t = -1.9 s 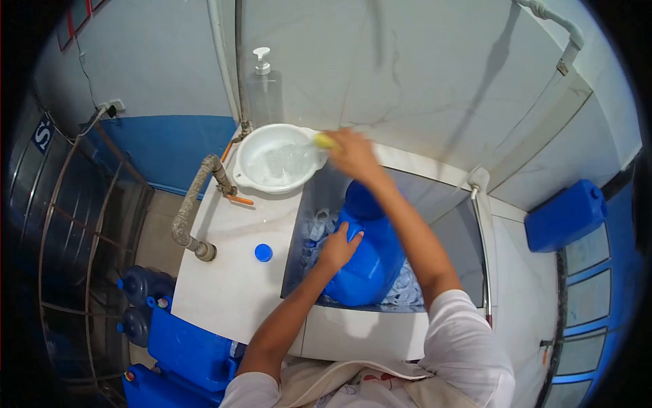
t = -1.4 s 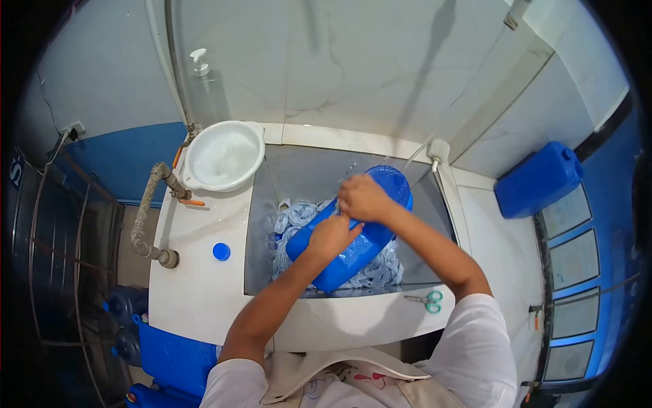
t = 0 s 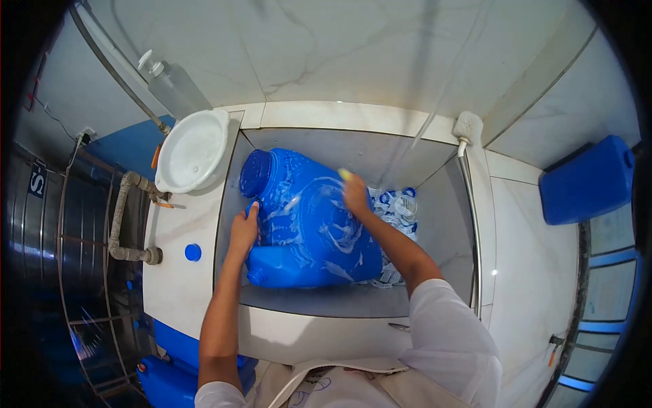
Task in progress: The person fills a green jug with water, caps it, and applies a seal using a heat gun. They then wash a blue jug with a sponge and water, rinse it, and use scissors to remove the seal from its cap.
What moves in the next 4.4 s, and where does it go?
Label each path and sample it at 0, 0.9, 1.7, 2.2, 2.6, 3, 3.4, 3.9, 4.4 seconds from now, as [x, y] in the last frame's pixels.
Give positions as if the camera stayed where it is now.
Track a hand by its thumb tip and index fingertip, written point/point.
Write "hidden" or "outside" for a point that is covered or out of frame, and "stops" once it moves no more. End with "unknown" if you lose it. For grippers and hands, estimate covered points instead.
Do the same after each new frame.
blue plastic jug: [311, 221] [325, 233] [335, 242] [317, 232] [316, 233] [325, 234] [355, 242] [370, 239] [357, 233]
yellow sponge: [345, 175] [358, 182] [339, 158] [317, 179] [335, 223] [334, 110] stops
large blue screw cap: [255, 173] [288, 276] [256, 262] [264, 270] [269, 271] [275, 276] [286, 251] [405, 232] [366, 160]
left hand: [257, 200]/[256, 217] [291, 195]/[271, 179] [326, 232]/[316, 206] [276, 187]/[276, 193] [273, 188]/[273, 195] [287, 191]/[282, 193] [366, 195]/[358, 172] [364, 173]/[353, 157] [341, 210]/[321, 208]
right hand: [341, 187]/[341, 183] [351, 185]/[351, 178] [353, 154]/[345, 151] [329, 192]/[332, 174] [339, 232]/[340, 212] [347, 129]/[342, 121] [402, 132]/[396, 137] [404, 125]/[399, 131] [408, 123]/[402, 130]

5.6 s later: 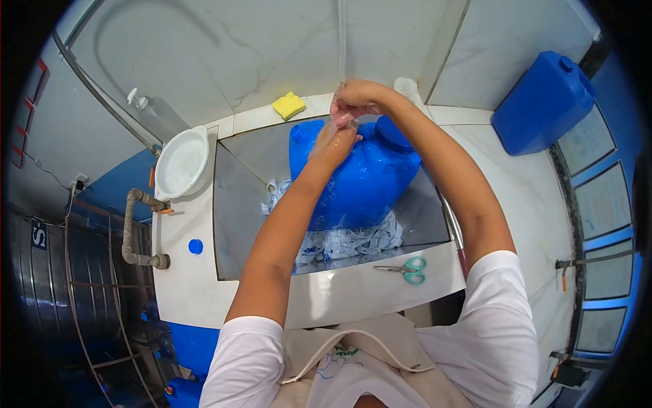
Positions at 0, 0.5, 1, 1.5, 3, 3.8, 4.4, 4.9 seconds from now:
blue plastic jug: [354, 178] [339, 181] [340, 197] [347, 195] [329, 200] [311, 225] [304, 225] [291, 216]
large blue screw cap: [393, 134] [373, 130] [387, 148] [397, 149] [375, 173] [333, 116] [269, 155] [190, 231]
left hand: [358, 131]/[354, 122] [348, 160]/[332, 148] [350, 184]/[341, 171] [368, 187]/[359, 175] [324, 183]/[320, 173] [301, 234]/[293, 224] [299, 232]/[290, 221] [286, 206]/[277, 196]
right hand: [335, 99]/[331, 106] [333, 83]/[330, 89] [360, 141]/[386, 122] [371, 139]/[397, 121] [379, 191]/[353, 150] [338, 120]/[340, 112] [261, 166]/[266, 156] [216, 184]/[211, 181]

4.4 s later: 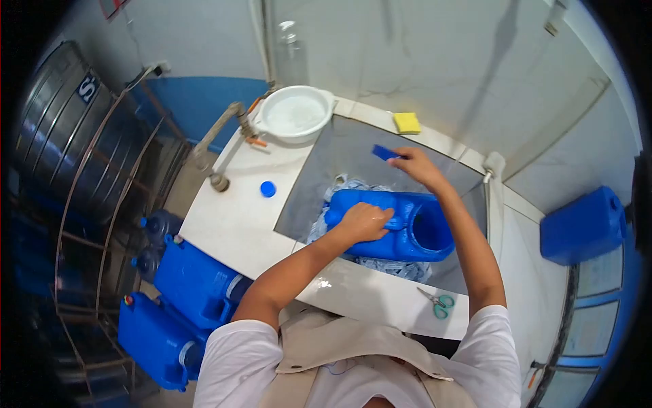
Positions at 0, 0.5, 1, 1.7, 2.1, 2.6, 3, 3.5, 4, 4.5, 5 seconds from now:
blue plastic jug: [392, 224] [384, 212] [404, 201] [429, 206] [396, 209] [375, 183] [341, 177] [295, 174] [279, 173] [277, 176] [276, 178]
large blue screw cap: [385, 153] [270, 173] [270, 173] [270, 173] [270, 173] hidden hidden hidden hidden hidden hidden
teal-handled scissors: [437, 302] [437, 302] [437, 302] [437, 302] [437, 302] [437, 302] [437, 302] [438, 301] [444, 293] [467, 183] [454, 174]
printed plastic cap seal: hidden hidden hidden hidden hidden [439, 159] [411, 147] [394, 161] [388, 167] [388, 172] [388, 173]
left hand: [384, 228]/[382, 215] [385, 201]/[381, 190] [409, 184]/[398, 184] [438, 186]/[435, 170] [362, 191]/[361, 182] [309, 191]/[307, 177] [267, 186]/[263, 179] [202, 166]/[190, 143] [200, 160]/[187, 137] [195, 157]/[183, 136] [188, 157]/[177, 138]
right hand: [387, 159]/[390, 153] [345, 149]/[339, 143] [460, 145]/[454, 147] [463, 139]/[459, 142] [463, 145]/[458, 147] [450, 156]/[445, 157] [434, 213]/[432, 215] [451, 314]/[453, 303] [446, 300]/[453, 292] [484, 193]/[487, 180] [473, 173]/[475, 169]

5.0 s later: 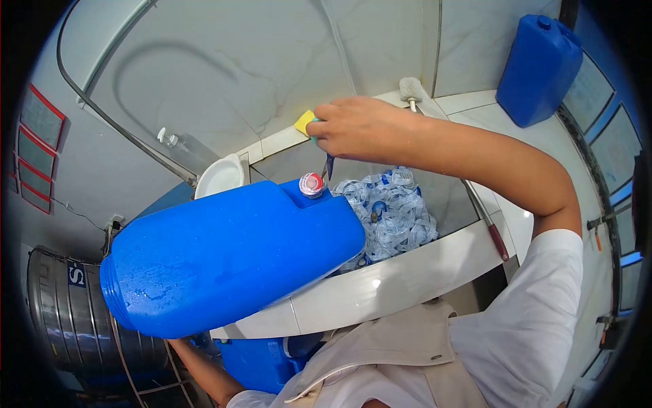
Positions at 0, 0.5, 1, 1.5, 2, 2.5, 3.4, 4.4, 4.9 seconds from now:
blue plastic jug: [230, 258] [231, 262] [235, 259] [233, 262] [233, 258] [231, 253] [230, 253] [246, 246] [252, 248]
teal-handled scissors: [329, 159] [339, 152] [355, 164] [352, 167] [355, 168] [359, 173] [355, 159] [312, 163] [388, 165]
printed plastic cap seal: [312, 185] [316, 188] [326, 192] [327, 195] [329, 194] [320, 185] [309, 177] hidden hidden
left hand: [163, 290]/[148, 281] [162, 286]/[149, 278] [160, 283]/[149, 276] [158, 283]/[147, 276] [156, 282]/[147, 275] [159, 283]/[150, 277] [160, 290]/[153, 284] [161, 283]/[162, 285] [160, 285]/[158, 277]
right hand: [342, 145]/[343, 138] [352, 142]/[342, 139] [372, 157]/[361, 149] [366, 154]/[356, 146] [367, 158]/[361, 149] [377, 171]/[372, 156] [368, 174]/[366, 165] [320, 177]/[315, 163] [385, 170]/[396, 173]

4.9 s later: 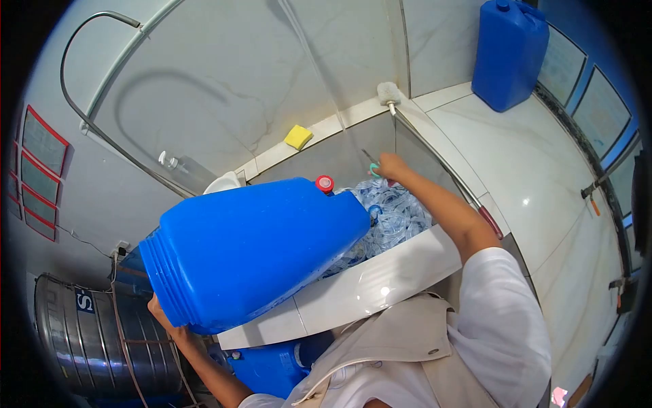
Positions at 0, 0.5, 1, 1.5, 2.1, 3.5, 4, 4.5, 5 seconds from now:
blue plastic jug: [253, 251] [290, 225] [344, 196] [342, 186] [347, 189] [280, 185] [260, 179] [246, 176] [238, 170]
teal-handled scissors: [374, 165] [435, 213] [455, 229] stops
left hand: [168, 289]/[166, 283] [215, 243]/[211, 241] [311, 198]/[299, 198] [328, 163]/[316, 169] [331, 152]/[329, 165] [217, 264]/[234, 253] [192, 268]/[207, 257] [182, 266]/[196, 254] [179, 262]/[196, 251]
right hand: [370, 170]/[382, 171] [437, 211]/[438, 193] [353, 121]/[357, 129] [325, 117]/[323, 123] [332, 133]/[327, 129] [286, 89]/[304, 83] [280, 87]/[299, 83] [277, 87]/[293, 85] [275, 81]/[293, 80]

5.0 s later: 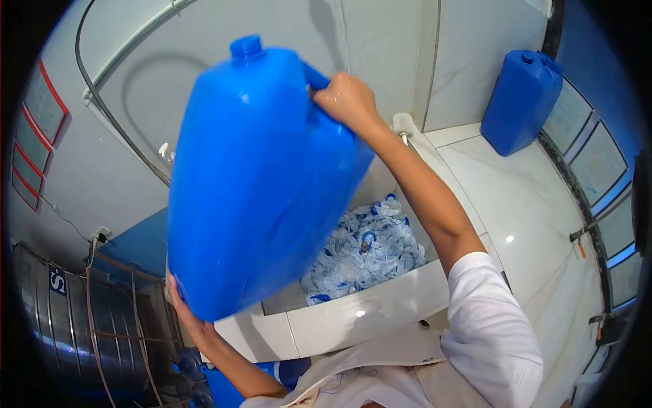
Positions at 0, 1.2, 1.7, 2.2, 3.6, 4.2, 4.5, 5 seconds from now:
blue plastic jug: [260, 184] [293, 201] [326, 169] [366, 163] [374, 168] [375, 168] [363, 152] [348, 151]
left hand: [177, 273]/[194, 261] [202, 263]/[209, 249] [175, 196]/[180, 185] [183, 244]/[185, 243] [186, 243]/[177, 242] [206, 252]/[198, 247] [185, 230]/[188, 219] [240, 228]/[237, 214]
right hand: [315, 96]/[332, 98] [349, 134]/[354, 128] [360, 203]/[353, 193] [371, 208]/[360, 199] [362, 214]/[364, 200] [369, 212]/[364, 199] [364, 203]/[356, 193] [376, 198]/[362, 194]

